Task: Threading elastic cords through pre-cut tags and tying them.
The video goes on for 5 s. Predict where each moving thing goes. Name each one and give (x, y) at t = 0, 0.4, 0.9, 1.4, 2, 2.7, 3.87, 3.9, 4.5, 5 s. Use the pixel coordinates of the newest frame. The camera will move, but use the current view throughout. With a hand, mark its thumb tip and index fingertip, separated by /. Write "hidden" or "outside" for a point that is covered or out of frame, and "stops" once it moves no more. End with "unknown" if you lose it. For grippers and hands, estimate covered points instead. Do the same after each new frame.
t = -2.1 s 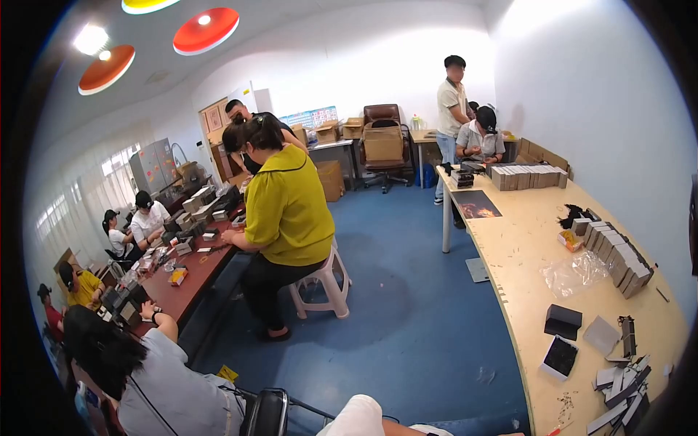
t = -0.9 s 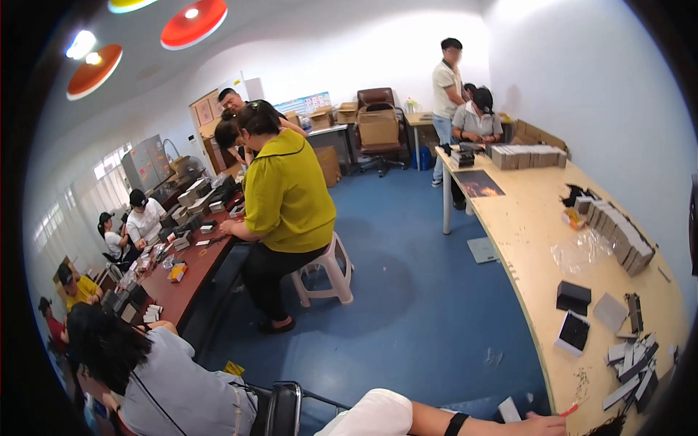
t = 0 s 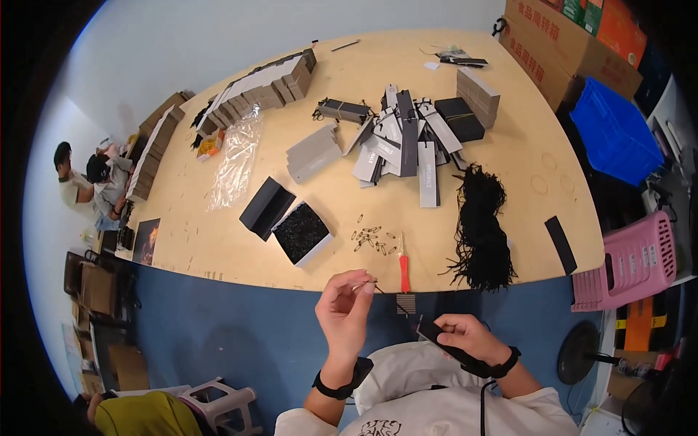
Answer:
gray and black hang tag with cord: (445, 342) (446, 338) (436, 271) (418, 132) stops
black elastic cord: hidden hidden hidden hidden hidden (446, 271) (433, 286) (433, 287) (407, 291) (422, 297)
small black safety pin: hidden hidden hidden hidden hidden hidden (428, 285) (428, 286) (366, 277) (309, 277)
left hand: (372, 287)/(365, 273) (375, 276)/(371, 262) (424, 161)/(434, 149) (404, 73)/(387, 55) (372, 260)/(371, 254) (388, 254)/(384, 253) (427, 293)/(421, 277) (428, 294)/(421, 278) (363, 276)/(366, 276) (303, 280)/(308, 278)
right hand: (435, 342)/(431, 336) (455, 318)/(423, 344) (458, 294)/(427, 314) (543, 284)/(549, 273) (480, 278)/(482, 267) (441, 273)/(445, 272) (437, 286)/(440, 282) (437, 286)/(440, 283) (449, 310)/(450, 300) (514, 306)/(510, 299)

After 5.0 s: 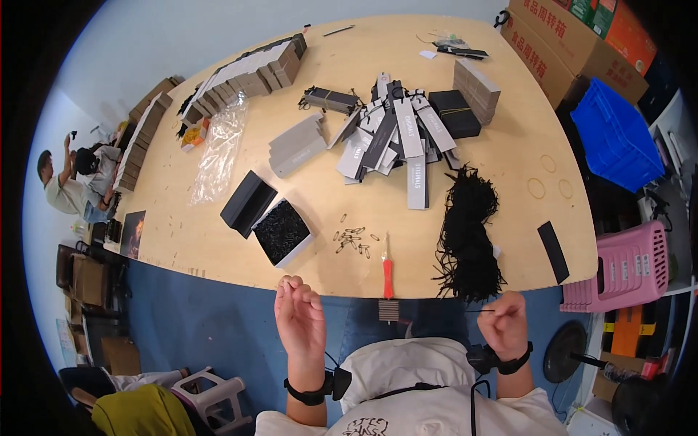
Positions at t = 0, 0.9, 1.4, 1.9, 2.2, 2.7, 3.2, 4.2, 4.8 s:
black elastic cord: (404, 308) (433, 325) (439, 332) (438, 334) (439, 337) (433, 337) (434, 341) (417, 329) (419, 328)
left hand: (282, 285)/(287, 283) (424, 329)/(428, 321) (430, 334)/(434, 328) (433, 339)/(435, 335) (432, 340)/(434, 337) (429, 340)/(430, 336) (429, 347)/(432, 342) (406, 332)/(400, 328) (407, 333)/(406, 331)
right hand: (500, 321)/(496, 313) (435, 331)/(440, 324) (433, 343)/(443, 332) (432, 348)/(442, 333) (434, 348)/(440, 332) (438, 339)/(438, 332) (436, 344)/(437, 337) (429, 329)/(433, 323) (423, 327)/(426, 323)

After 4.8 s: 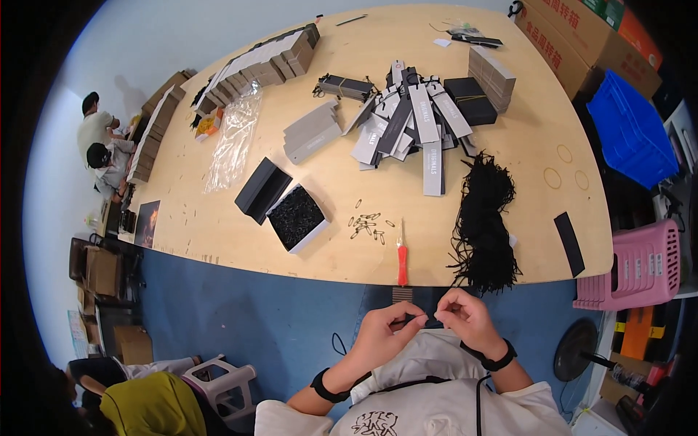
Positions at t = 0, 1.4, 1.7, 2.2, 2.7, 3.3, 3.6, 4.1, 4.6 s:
black elastic cord: (432, 317) (433, 323) (432, 322) (433, 320) (437, 317) (438, 313) (439, 308) (440, 306) (442, 300)
left hand: (420, 322)/(419, 320) (425, 330)/(428, 326) (425, 330)/(428, 325) (427, 327)/(429, 323) (432, 326)/(434, 319) (432, 323)/(434, 317) (432, 316)/(435, 312) (434, 312)/(437, 307) (432, 308)/(434, 302)
right hand: (437, 316)/(440, 312) (439, 325)/(436, 319) (438, 329)/(436, 318) (441, 325)/(440, 315) (442, 320)/(445, 313) (444, 317)/(447, 312) (445, 314)/(448, 308) (446, 310)/(449, 305) (452, 305)/(452, 302)

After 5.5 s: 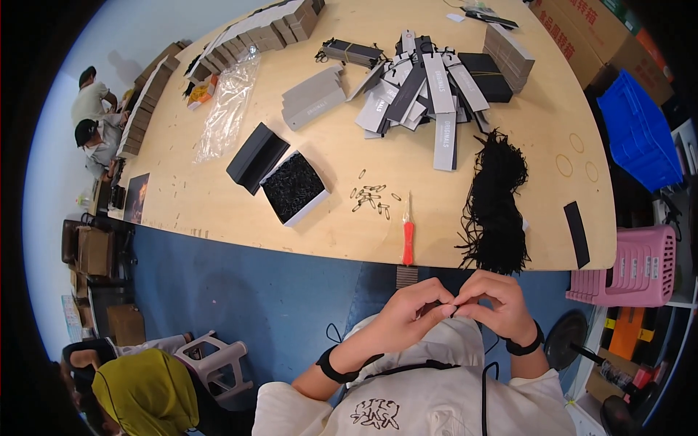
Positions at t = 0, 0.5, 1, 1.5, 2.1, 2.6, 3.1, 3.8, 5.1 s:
black elastic cord: (455, 308) (454, 317) (447, 305) (418, 287) (407, 304) (414, 305) (423, 320) (421, 321) (425, 301)
left hand: (450, 307)/(451, 306) (448, 319)/(454, 316) (444, 311)/(452, 307) (412, 300)/(408, 297) (400, 306)/(401, 303) (405, 308)/(407, 308) (416, 319)/(421, 321) (414, 320)/(417, 324) (415, 302)/(416, 300)
right hand: (458, 309)/(459, 298) (455, 319)/(459, 310) (454, 307)/(457, 304) (422, 290)/(424, 286) (413, 309)/(414, 303) (420, 310)/(420, 298) (427, 313)/(427, 310) (430, 319)/(426, 311) (434, 308)/(433, 297)

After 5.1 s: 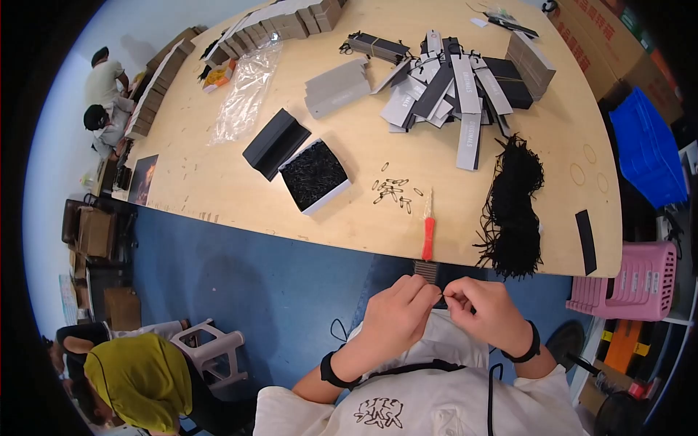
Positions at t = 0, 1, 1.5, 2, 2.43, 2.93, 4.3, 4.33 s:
left hand: (432, 298)/(433, 296) (439, 305)/(444, 303) (441, 300)/(443, 296) (441, 303)/(446, 297) (443, 301)/(445, 298) (446, 292)/(447, 289) (443, 303)/(444, 301) (443, 304)/(445, 301)
right hand: (450, 305)/(451, 294) (451, 309)/(455, 298) (453, 306)/(457, 298) (457, 307)/(460, 302) stops

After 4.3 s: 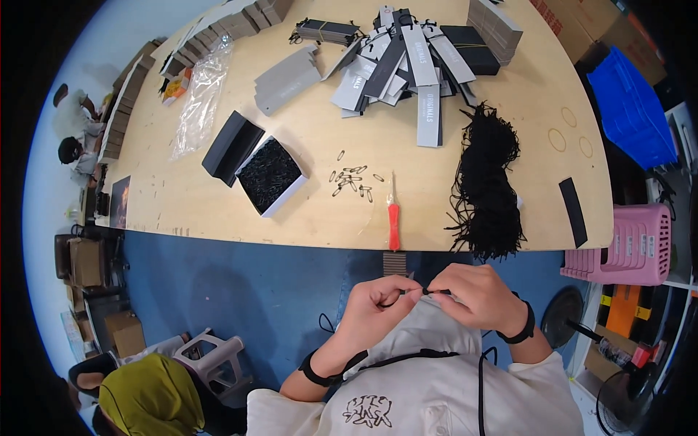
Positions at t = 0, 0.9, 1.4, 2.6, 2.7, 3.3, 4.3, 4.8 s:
black elastic cord: (425, 291) (436, 316) (440, 311) (445, 302) (445, 302) (436, 306) (443, 326) (430, 300)
left hand: (418, 295)/(420, 291) (427, 314)/(434, 308) (430, 315)/(435, 308) (433, 309)/(441, 301) (433, 310)/(441, 302) (428, 307)/(429, 306) (429, 330)/(440, 326) (404, 305)/(398, 304)
right hand: (436, 297)/(439, 290) (439, 317)/(452, 309) (447, 309)/(447, 304) (456, 300)/(455, 294) (456, 300)/(456, 293) (443, 312)/(443, 300) (450, 329)/(451, 324) (459, 305)/(463, 302)

